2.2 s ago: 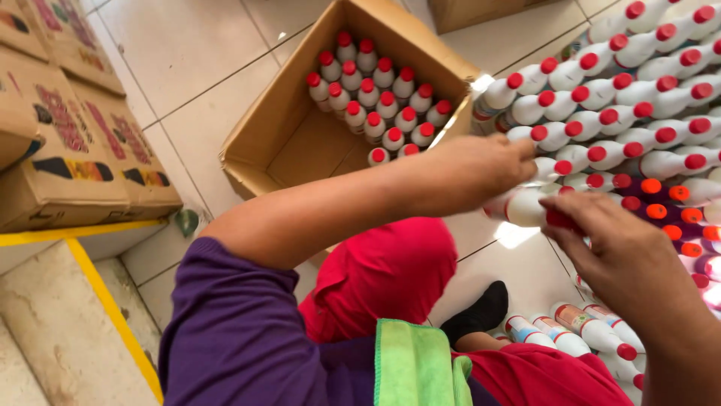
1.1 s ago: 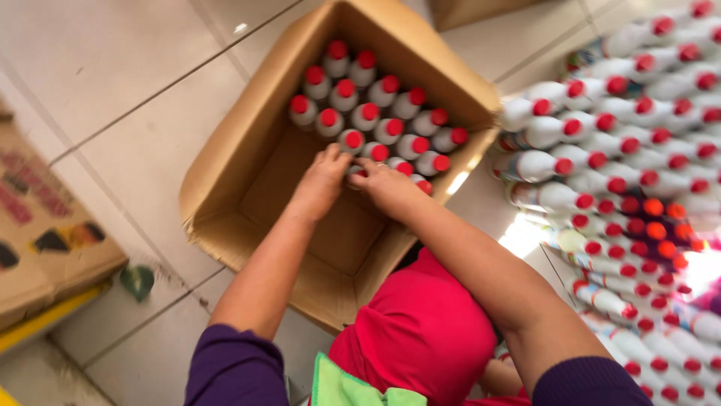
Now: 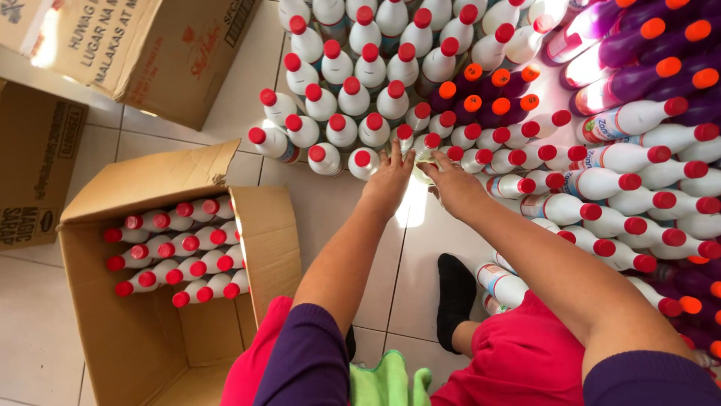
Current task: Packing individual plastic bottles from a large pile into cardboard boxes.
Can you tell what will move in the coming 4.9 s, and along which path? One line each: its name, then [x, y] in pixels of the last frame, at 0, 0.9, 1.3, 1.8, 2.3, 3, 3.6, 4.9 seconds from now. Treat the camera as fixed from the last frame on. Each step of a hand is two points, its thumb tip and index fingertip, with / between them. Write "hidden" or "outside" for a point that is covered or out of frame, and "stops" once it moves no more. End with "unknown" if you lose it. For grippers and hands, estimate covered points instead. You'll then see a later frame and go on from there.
white bottle with red cap: [397, 158] [178, 303] [80, 367] [143, 316] [151, 316] [161, 317] stops
white bottle with red cap: [425, 169] [222, 300] [115, 352] [171, 307] [180, 304] stops
white bottle with red cap: hidden hidden hidden hidden hidden [517, 190] [512, 213] [256, 315]
white bottle with red cap: hidden hidden hidden hidden hidden [553, 185] [537, 208] [245, 345]
left hand: [395, 180]/[412, 148] [183, 320]/[174, 297] [89, 377]/[67, 360] [145, 323]/[139, 306] [129, 324]/[114, 307] [502, 222]/[517, 213] [517, 225]/[524, 213] [229, 361]/[228, 351]
right hand: [432, 190]/[421, 166] [216, 320]/[188, 306] [98, 375]/[76, 366] [173, 317]/[149, 317] [228, 317]/[212, 313] [558, 211]/[554, 185] [538, 211]/[534, 203] [253, 347]/[246, 351]

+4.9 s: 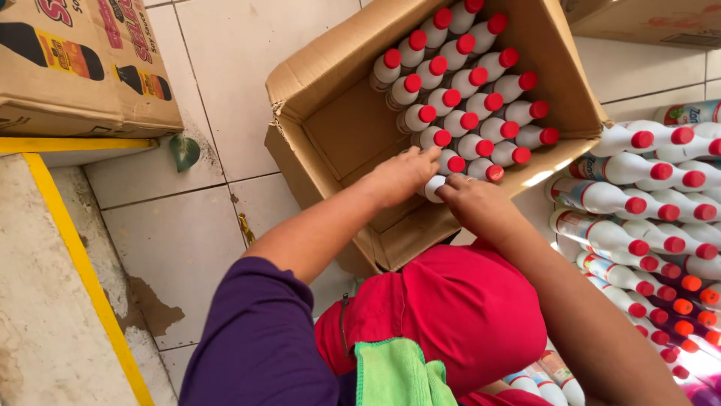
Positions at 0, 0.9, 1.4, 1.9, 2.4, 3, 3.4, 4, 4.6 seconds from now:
open cardboard box: [428, 124] [428, 124] [421, 130] [438, 103] [447, 113] [460, 118] stops
white bottle with red cap: [419, 171] [466, 148] stops
white bottle with red cap: [439, 188] [496, 171] stops
white bottle with red cap: hidden hidden hidden hidden hidden [630, 320] [614, 325] [640, 303] [430, 132]
white bottle with red cap: hidden hidden hidden hidden hidden [641, 344] [638, 359] [658, 342] [452, 160]
left hand: [419, 179]/[428, 174] [313, 136]/[259, 136] [330, 193]/[331, 180] [368, 187]/[371, 185] [387, 223]/[392, 223] [584, 315]/[599, 311] [602, 336]/[631, 338] [642, 329]/[670, 319] [433, 145]/[446, 136]
right hand: [453, 201]/[445, 195] [511, 181]/[500, 182] [488, 198]/[486, 191] [525, 147]/[537, 113] [510, 173]/[530, 155] [588, 373]/[590, 351] [619, 363]/[642, 350] [667, 360]/[681, 338] [464, 169]/[465, 148]

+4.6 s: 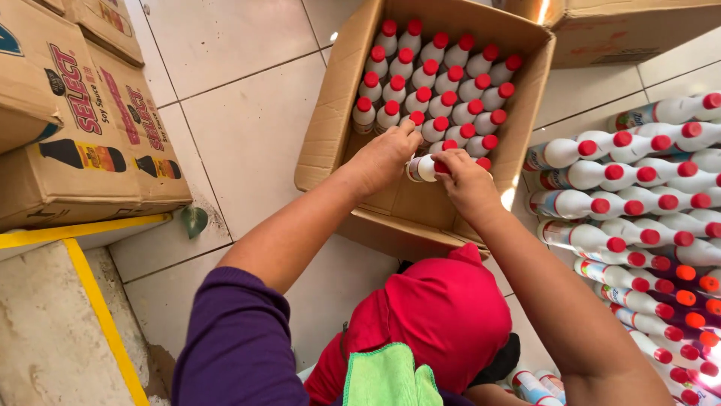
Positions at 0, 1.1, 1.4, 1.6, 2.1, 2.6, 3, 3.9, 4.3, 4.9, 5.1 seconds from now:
white bottle with red cap: [424, 169] [427, 155] stops
white bottle with red cap: hidden hidden [600, 263] [600, 263] [595, 276] [630, 265] [412, 158] [367, 155] [355, 151] stops
white bottle with red cap: hidden hidden [601, 283] [601, 283] [601, 296] [610, 291] [431, 184] [401, 164] [390, 170] [395, 160] [397, 165]
left hand: [404, 158]/[415, 148] [385, 154]/[403, 133] [545, 219]/[556, 220] [602, 279]/[615, 283] [608, 287]/[612, 285] [639, 283]/[665, 277] [418, 173]/[432, 158] [377, 169]/[377, 155] [379, 176]/[383, 155] [375, 175]/[380, 159] [376, 165]/[381, 156]
right hand: [437, 176]/[435, 157] [435, 197]/[431, 165] [548, 253]/[557, 231] [614, 305]/[623, 289] [623, 307]/[622, 297] [659, 315]/[664, 289] [451, 199]/[447, 178] [391, 176]/[385, 166] [400, 177]/[387, 164] [404, 171]/[399, 164] [408, 177]/[402, 170]

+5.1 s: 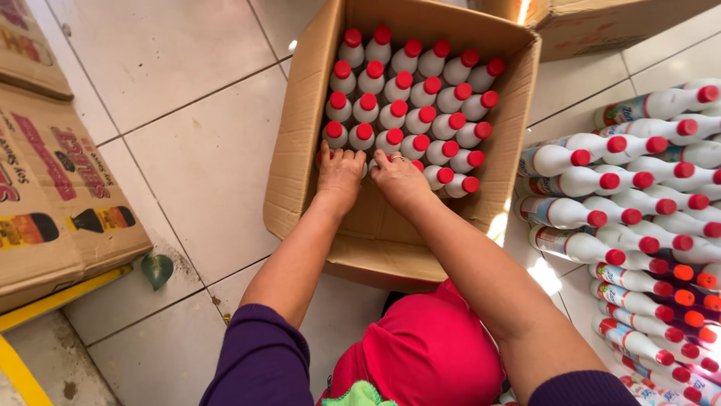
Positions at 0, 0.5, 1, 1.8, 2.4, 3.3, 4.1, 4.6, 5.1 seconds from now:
white bottle with red cap: [375, 167] [353, 167] stops
white bottle with red cap: hidden hidden [658, 366] [634, 351] [612, 351] [415, 193] [427, 208] stops
white bottle with red cap: hidden hidden [681, 387] [650, 380] [629, 382] [446, 211] hidden hidden hidden
white bottle with red cap: hidden hidden hidden hidden hidden hidden hidden [647, 363] [632, 366]
left hand: [353, 169]/[357, 159] [406, 167]/[411, 151] [603, 325]/[605, 325] [615, 350]/[629, 348] [596, 350]/[614, 350] [410, 203]/[422, 197] [472, 224]/[488, 213] [597, 331]/[604, 333] [619, 377]/[636, 376]
right hand: [388, 180]/[381, 173] [469, 226]/[469, 209] [602, 351]/[605, 339] [619, 366]/[630, 362] [628, 383]/[631, 368] [452, 218]/[445, 208] [487, 256]/[488, 242] [605, 371]/[605, 357] [606, 374]/[616, 366]

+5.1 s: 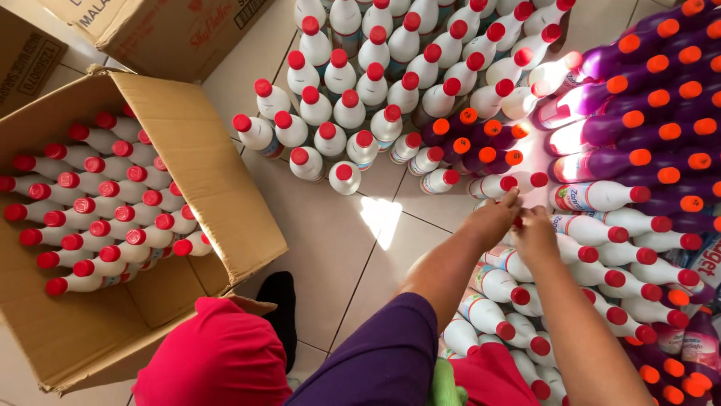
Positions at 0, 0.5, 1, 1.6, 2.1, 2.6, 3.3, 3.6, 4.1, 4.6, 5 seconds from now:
white bottle with red cap: [496, 209] [452, 211] [226, 268] [154, 280] [156, 280] [162, 283] stops
white bottle with red cap: [518, 223] [482, 227] [298, 287] [182, 264] [182, 266] [187, 269] stops
white bottle with red cap: hidden hidden hidden hidden [417, 190] [417, 190] [431, 197] [419, 206] [353, 261] [27, 376] [106, 334]
white bottle with red cap: hidden hidden hidden [444, 206] [444, 206] [444, 206] [465, 202] [447, 210] [418, 269] [124, 332] [131, 317]
left hand: [500, 226]/[518, 211] [477, 208]/[471, 188] [236, 264]/[244, 255] [168, 279]/[166, 272] [169, 282]/[167, 270] [300, 244]/[309, 231] [429, 216]/[443, 206] [417, 220]/[429, 210] [352, 280]/[361, 271] [29, 384]/[26, 366] [117, 335]/[111, 322]
right hand: [510, 224]/[514, 210] [478, 228]/[480, 220] [319, 297]/[307, 272] [188, 268]/[175, 263] [188, 269]/[175, 265] [316, 253]/[310, 235] [446, 202]/[446, 188] [439, 212]/[440, 179] [402, 264]/[387, 255] [143, 345]/[108, 336] [131, 328]/[112, 327]

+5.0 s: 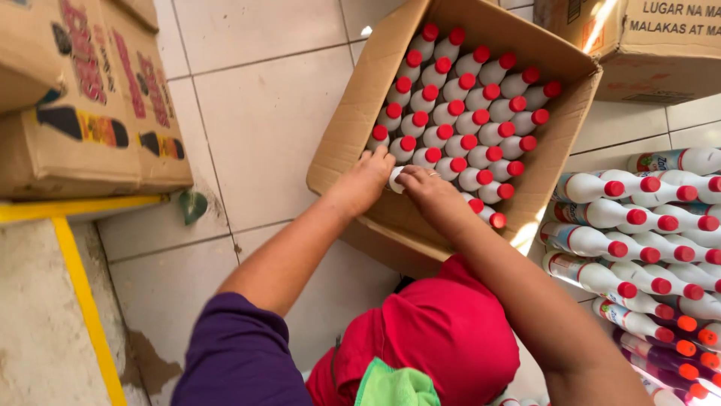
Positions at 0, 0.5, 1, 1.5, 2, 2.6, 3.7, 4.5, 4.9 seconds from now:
white bottle with red cap: [400, 179] [393, 175] [385, 174] stops
white bottle with red cap: [616, 281] [616, 281] [616, 281] [605, 289] [596, 309] [422, 192] [351, 185] [347, 197] [343, 191]
white bottle with red cap: [618, 303] [618, 303] [618, 303] [605, 318] [612, 337] [469, 216] [383, 190] [377, 204] [370, 204]
left hand: [378, 179]/[389, 168] [369, 181]/[378, 168] [561, 276]/[573, 277] [626, 313]/[672, 314] [629, 331]/[640, 337] [432, 216]/[453, 211] [350, 195]/[361, 177] [356, 204]/[365, 194] [343, 204]/[354, 189]
right hand: [407, 192]/[400, 178] [407, 192]/[389, 176] [569, 306]/[571, 298] [632, 335]/[663, 321] [639, 347]/[645, 344] [503, 245]/[508, 224] [386, 203]/[380, 191] [378, 209]/[375, 193] [375, 222]/[378, 184]

